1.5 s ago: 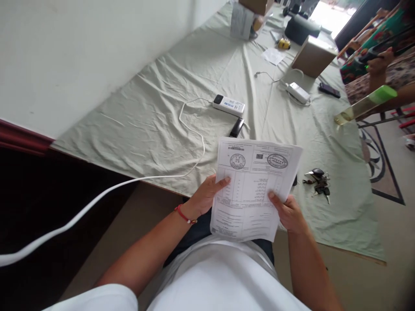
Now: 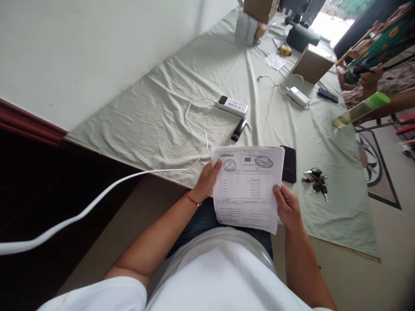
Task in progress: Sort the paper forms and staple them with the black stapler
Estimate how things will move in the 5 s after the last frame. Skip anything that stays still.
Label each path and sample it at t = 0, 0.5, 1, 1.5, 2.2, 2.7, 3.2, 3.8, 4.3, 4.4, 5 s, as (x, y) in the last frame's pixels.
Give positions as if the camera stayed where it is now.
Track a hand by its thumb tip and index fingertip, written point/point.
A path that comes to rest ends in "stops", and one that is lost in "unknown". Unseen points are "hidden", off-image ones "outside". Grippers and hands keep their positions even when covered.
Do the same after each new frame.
stack of printed paper forms: (246, 187) (247, 190) (246, 191) (245, 193) (244, 190) (243, 190) (242, 191) stops
left hand: (223, 158)/(230, 160) (221, 157)/(232, 165) (224, 161)/(231, 169) (228, 162)/(234, 169) (222, 159)/(226, 174) (221, 159)/(227, 172) (220, 159)/(227, 173) (212, 153)/(223, 168) (214, 154)/(226, 165) (214, 155)/(226, 166) (223, 159)/(224, 169)
right hand: (273, 188)/(264, 186) (269, 186)/(259, 183) (267, 187)/(257, 184) (271, 174)/(274, 165) (230, 156)/(222, 154) (225, 154)/(222, 160) (223, 155)/(220, 161) (225, 155)/(222, 163) (223, 157)/(221, 164) (223, 157)/(221, 164) (228, 154)/(228, 162)

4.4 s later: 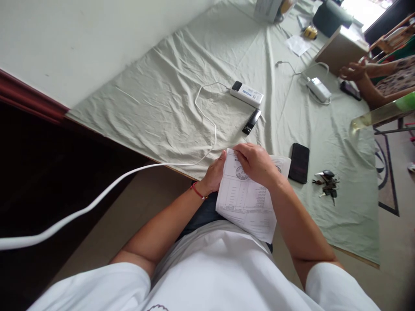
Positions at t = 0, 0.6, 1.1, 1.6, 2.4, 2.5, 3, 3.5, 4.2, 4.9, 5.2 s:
stack of printed paper forms: (250, 192) (252, 191) (252, 188) (246, 179) (245, 166) (246, 165) (245, 169) (246, 171) (249, 170) (249, 150) (252, 146)
black stapler: (252, 122) (252, 122) (252, 122) (252, 122) (252, 122) (252, 122) (252, 117) (253, 115) (261, 105) stops
left hand: (226, 148)/(237, 161) (236, 154)/(235, 164) (236, 144)/(235, 151) (237, 134)/(237, 137) (238, 128)/(240, 132) (238, 128)/(239, 132) (239, 128)/(240, 132) (239, 128)/(240, 132) (244, 127)/(242, 130) (235, 107)/(230, 113) (239, 111)/(234, 119)
right hand: (236, 151)/(232, 158) (240, 148)/(240, 156) (246, 142)/(245, 150) (250, 135)/(249, 141) (254, 129)/(252, 129) (257, 127)/(255, 123) (257, 128)/(248, 120) (259, 135)/(245, 124) (291, 131)/(287, 122) (273, 152)/(270, 152) (275, 152)/(272, 152)

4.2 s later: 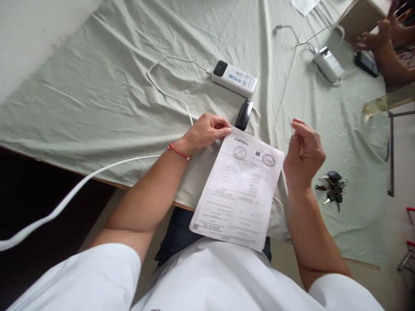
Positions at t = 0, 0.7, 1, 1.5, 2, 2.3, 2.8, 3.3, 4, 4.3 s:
stack of printed paper forms: (241, 186) (241, 159) (244, 154) (236, 159) (254, 155) (247, 157) (235, 164) stops
left hand: (233, 131)/(231, 134) (219, 103)/(214, 110) (225, 109)/(219, 119) (226, 104)/(220, 115) (218, 104)/(217, 114) (219, 107)/(215, 113) (223, 104)/(217, 110) (215, 97)/(215, 109) (220, 101)/(218, 108) (218, 102)/(216, 110)
right hand: (295, 137)/(290, 125) (271, 161)/(267, 158) (274, 161)/(270, 158) (271, 160)/(273, 163) (302, 157)/(304, 162) (297, 157)/(298, 161) (266, 161)/(272, 155) (271, 159)/(272, 162) (273, 159)/(273, 161) (274, 158)/(277, 156)

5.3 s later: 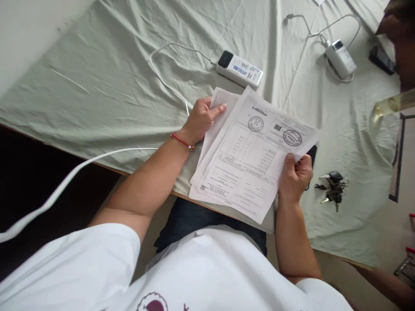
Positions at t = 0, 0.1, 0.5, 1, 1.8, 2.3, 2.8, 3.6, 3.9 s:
stack of printed paper forms: (252, 155) (252, 156) (255, 164) (244, 161) (248, 160) (257, 157) (253, 159) (246, 159) (246, 161)
left hand: (231, 102)/(226, 109) (230, 104)/(227, 109) (231, 102)/(227, 106) (234, 109)/(228, 106) (220, 93)/(223, 105) (222, 94)/(223, 110) (220, 87)/(216, 113) (231, 97)/(226, 119) (226, 93)/(229, 119)
right hand: (291, 153)/(291, 162) (293, 153)/(293, 159) (303, 154)/(300, 150) (280, 155)/(283, 157) (282, 155)/(284, 150) (295, 154)/(298, 151) (289, 155)/(290, 151) (290, 153)/(286, 160) (292, 154)/(289, 159)

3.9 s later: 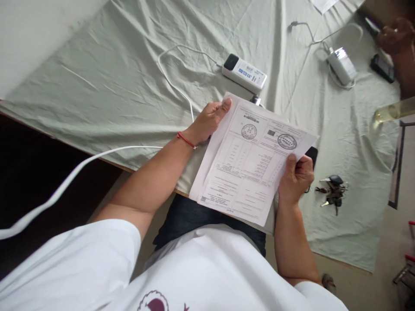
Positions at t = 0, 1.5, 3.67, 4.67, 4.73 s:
stack of printed paper forms: (248, 161) (246, 149) (305, 145) (252, 183) (251, 183)
left hand: (231, 92)/(232, 118) (227, 101)/(233, 96) (241, 187)/(242, 163) (225, 184)/(230, 185) (224, 183)/(229, 184)
right hand: (293, 154)/(290, 160) (274, 160)/(267, 157) (298, 181)/(290, 164) (266, 198)/(263, 184) (266, 200)/(263, 185)

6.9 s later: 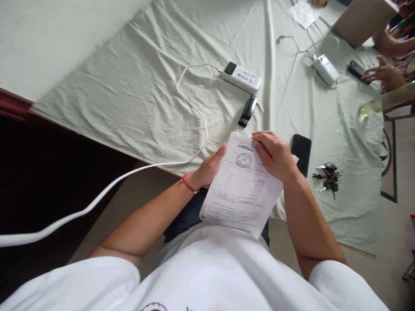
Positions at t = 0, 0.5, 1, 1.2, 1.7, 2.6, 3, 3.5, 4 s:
stack of printed paper forms: (244, 183) (244, 184) (244, 186) (244, 186) (243, 186) (243, 187) (244, 187) stops
left hand: (225, 142)/(245, 150) (227, 143)/(247, 151) (226, 144)/(246, 156) (227, 144)/(245, 156) (226, 142)/(245, 154) (228, 139)/(226, 158) (237, 146)/(234, 155) (240, 146)/(230, 165) (241, 145)/(247, 155)

